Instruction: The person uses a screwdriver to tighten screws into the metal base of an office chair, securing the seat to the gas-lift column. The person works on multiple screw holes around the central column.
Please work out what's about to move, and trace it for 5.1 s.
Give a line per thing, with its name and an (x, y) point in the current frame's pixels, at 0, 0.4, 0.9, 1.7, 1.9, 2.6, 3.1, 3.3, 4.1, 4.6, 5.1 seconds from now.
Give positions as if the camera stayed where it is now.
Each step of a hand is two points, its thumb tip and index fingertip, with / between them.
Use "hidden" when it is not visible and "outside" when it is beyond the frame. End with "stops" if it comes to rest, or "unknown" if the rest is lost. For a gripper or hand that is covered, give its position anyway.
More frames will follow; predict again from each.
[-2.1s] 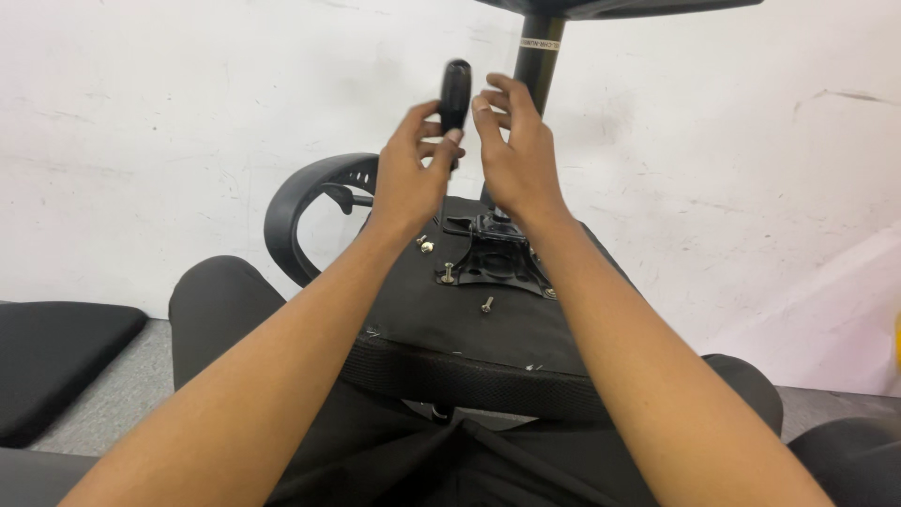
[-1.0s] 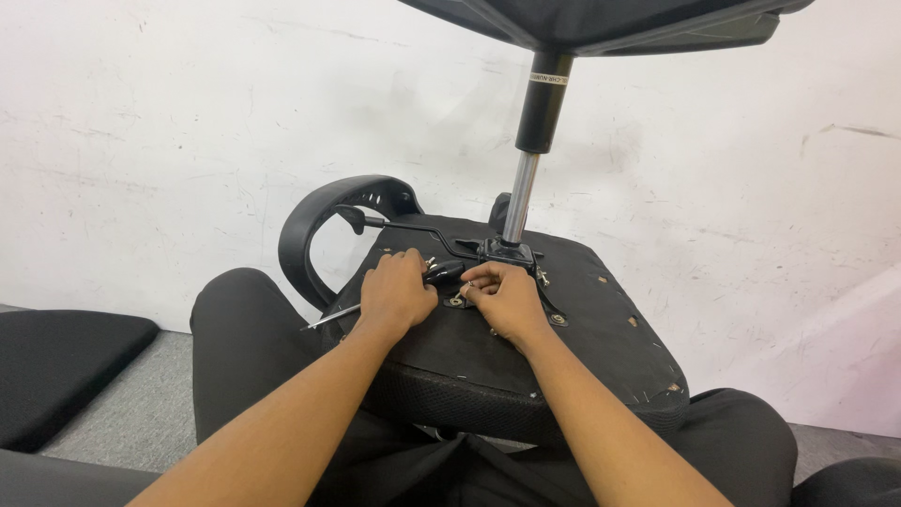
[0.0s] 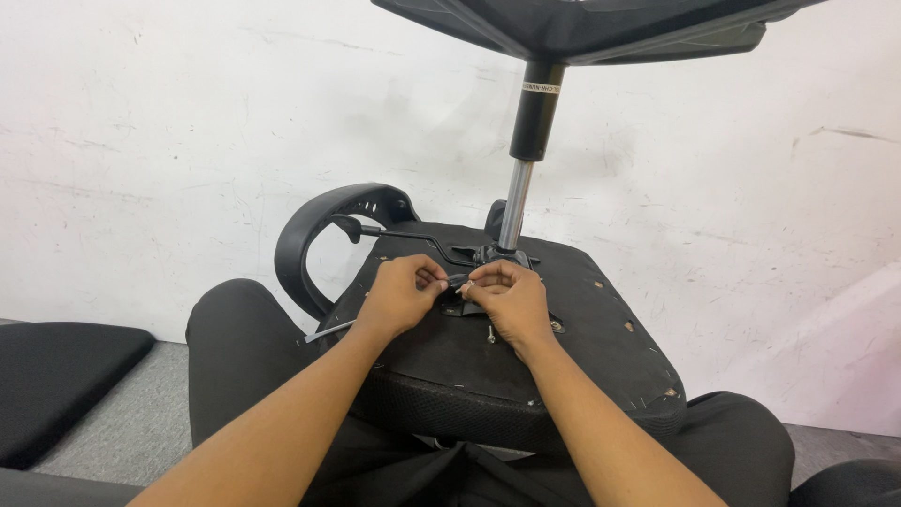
black-handled screwdriver: (400, 303) (400, 303) (400, 303) (400, 303) (400, 303) (400, 303) (400, 303) (396, 295) (535, 231) (566, 213) (615, 232)
silver screw: (459, 289) (448, 284) (445, 285) (450, 286) (449, 289) (424, 271) (432, 273) stops
left hand: (445, 285)/(443, 281) (438, 280)/(438, 278) (438, 279)/(434, 277) (447, 285)/(449, 280) (446, 286)/(450, 281) (421, 282)/(420, 275) (419, 266)/(435, 253) (429, 278)/(426, 273) (544, 233)/(538, 212) (567, 214)/(560, 196) (541, 316)/(552, 317)
right hand: (466, 288)/(472, 279) (455, 291)/(456, 282) (454, 293)/(455, 284) (455, 290)/(459, 281) (455, 289)/(459, 286) (486, 279)/(475, 275) (489, 278)/(479, 274) (490, 277)/(480, 273) (496, 280)/(489, 276) (555, 284)/(551, 278) (582, 284)/(576, 282)

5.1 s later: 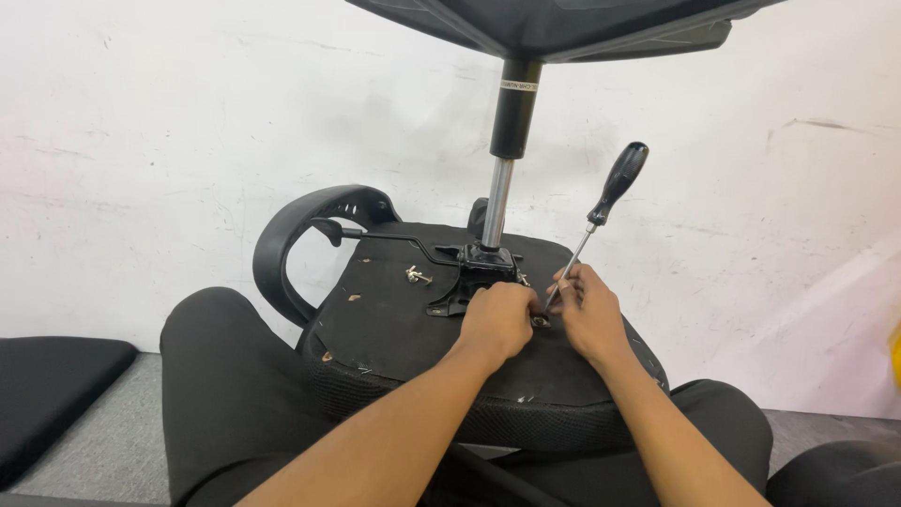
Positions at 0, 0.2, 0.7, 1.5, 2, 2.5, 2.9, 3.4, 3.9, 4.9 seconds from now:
black-handled screwdriver: (591, 228) (582, 227) (570, 223) (572, 227) (559, 225) (564, 225) (571, 213) (568, 222) (571, 224) (576, 220)
left hand: (523, 313)/(533, 314) (516, 309)/(525, 306) (519, 321)/(525, 319) (521, 316)/(532, 315) (521, 313)/(529, 312) (564, 228)/(556, 200) (584, 173)/(568, 154) (599, 186)/(564, 162) (603, 187)/(568, 154) (600, 190)/(590, 160)
right hand: (562, 280)/(556, 279) (559, 282)/(553, 281) (551, 283)/(547, 279) (549, 283)/(550, 280) (546, 285)/(547, 278) (550, 284)/(550, 275) (545, 286)/(543, 278) (575, 146)/(592, 130) (589, 147)/(594, 127) (608, 128)/(595, 114)

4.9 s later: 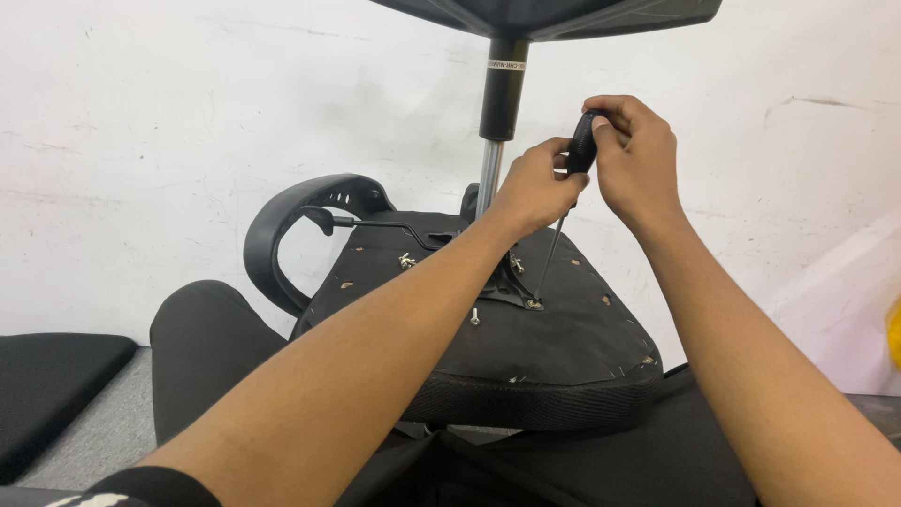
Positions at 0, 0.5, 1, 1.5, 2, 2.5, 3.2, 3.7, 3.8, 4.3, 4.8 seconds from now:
left hand: (591, 178)/(580, 148) (579, 175)/(571, 134) (590, 194)/(568, 167) (595, 184)/(581, 162) (589, 177)/(579, 152) (587, 181)/(562, 159) (580, 180)/(569, 151) (585, 194)/(566, 167) (591, 188)/(574, 160) (587, 187)/(572, 156) (592, 192)/(575, 164)
right hand: (597, 114)/(585, 101) (599, 121)/(592, 99) (597, 124)/(594, 119) (592, 114)/(591, 97) (608, 120)/(589, 106) (585, 117)/(582, 110) (596, 125)/(604, 105) (582, 136)/(603, 115) (584, 136)/(599, 114) (585, 129)/(594, 94) (606, 121)/(599, 101)

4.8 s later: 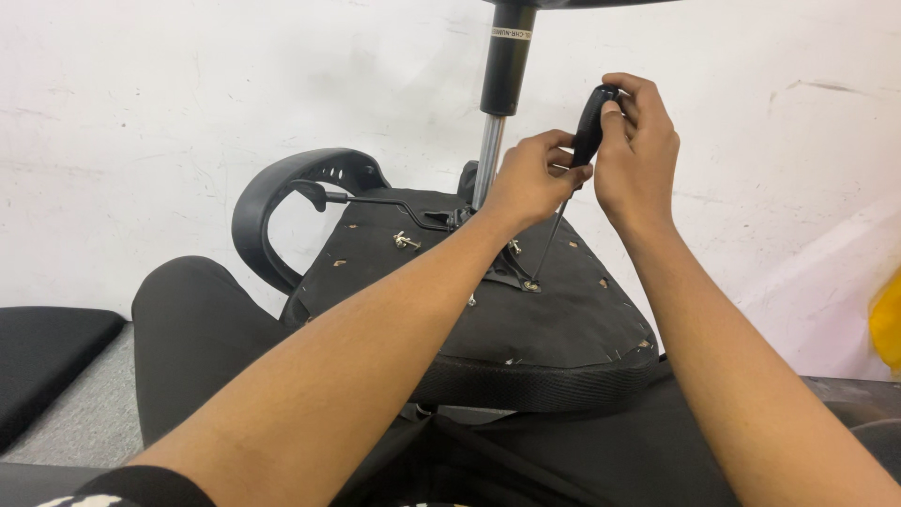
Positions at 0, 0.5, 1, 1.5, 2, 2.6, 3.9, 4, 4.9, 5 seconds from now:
right hand: (610, 102)/(603, 80) (579, 108)/(594, 82) (578, 120)/(597, 80) (595, 108)/(606, 66) (600, 107)/(592, 79) (587, 106)/(596, 82) (601, 100)/(594, 65) (608, 100)/(586, 73) (584, 106)/(590, 82) (596, 97)/(593, 62)

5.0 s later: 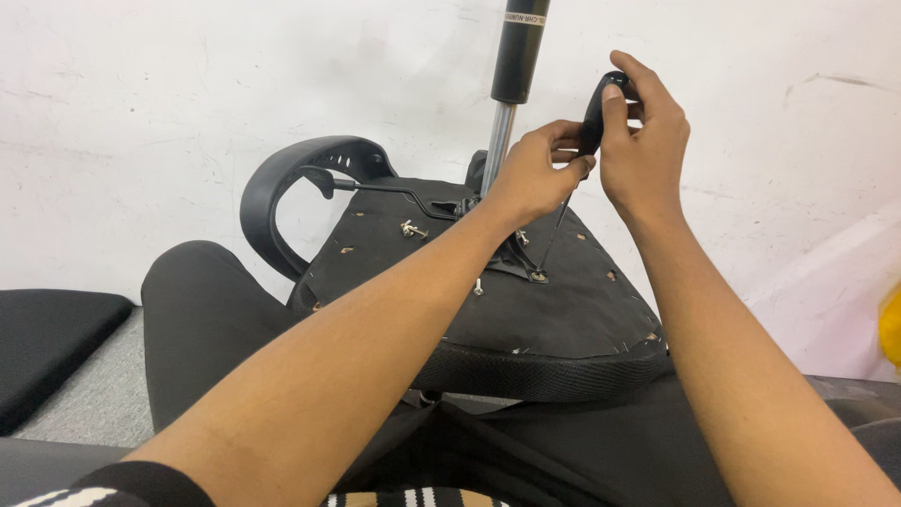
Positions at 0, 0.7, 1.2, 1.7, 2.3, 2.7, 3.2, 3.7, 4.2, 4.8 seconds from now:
left hand: (594, 163)/(587, 129) (595, 168)/(567, 143) (595, 155)/(580, 128) (598, 150)/(589, 125) (595, 159)/(572, 128) (596, 159)/(577, 127) (599, 152)/(583, 116) (600, 150)/(580, 123) (600, 146)/(577, 121) (600, 147)/(581, 115)
right hand: (612, 86)/(610, 51) (586, 96)/(597, 75) (598, 90)/(605, 66) (617, 91)/(606, 67) (596, 99)/(600, 76) (601, 96)/(604, 79) (606, 86)/(602, 58) (624, 90)/(601, 72) (609, 88)/(603, 69) (603, 89)/(606, 62)

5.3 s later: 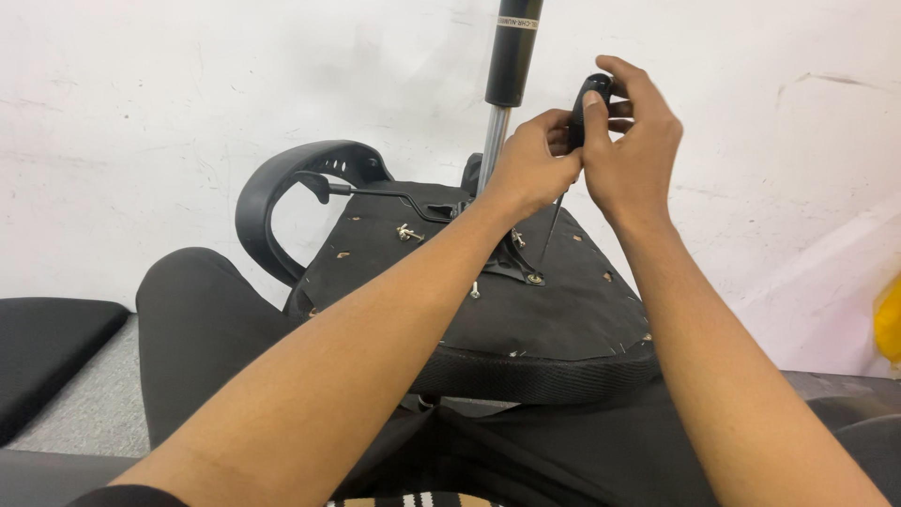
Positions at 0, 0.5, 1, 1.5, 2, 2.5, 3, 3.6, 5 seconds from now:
left hand: (593, 154)/(581, 123) (591, 166)/(580, 133) (594, 177)/(567, 147) (591, 169)/(577, 131) (587, 180)/(567, 152) (586, 171)/(569, 133) (587, 162)/(582, 128) (589, 174)/(569, 148) (592, 158)/(587, 132)
right hand: (591, 95)/(597, 61) (614, 94)/(600, 68) (586, 100)/(597, 77) (596, 86)/(592, 51) (597, 87)/(588, 69) (579, 99)/(596, 67) (598, 94)/(598, 51) (591, 97)/(599, 71) (621, 96)/(613, 62)

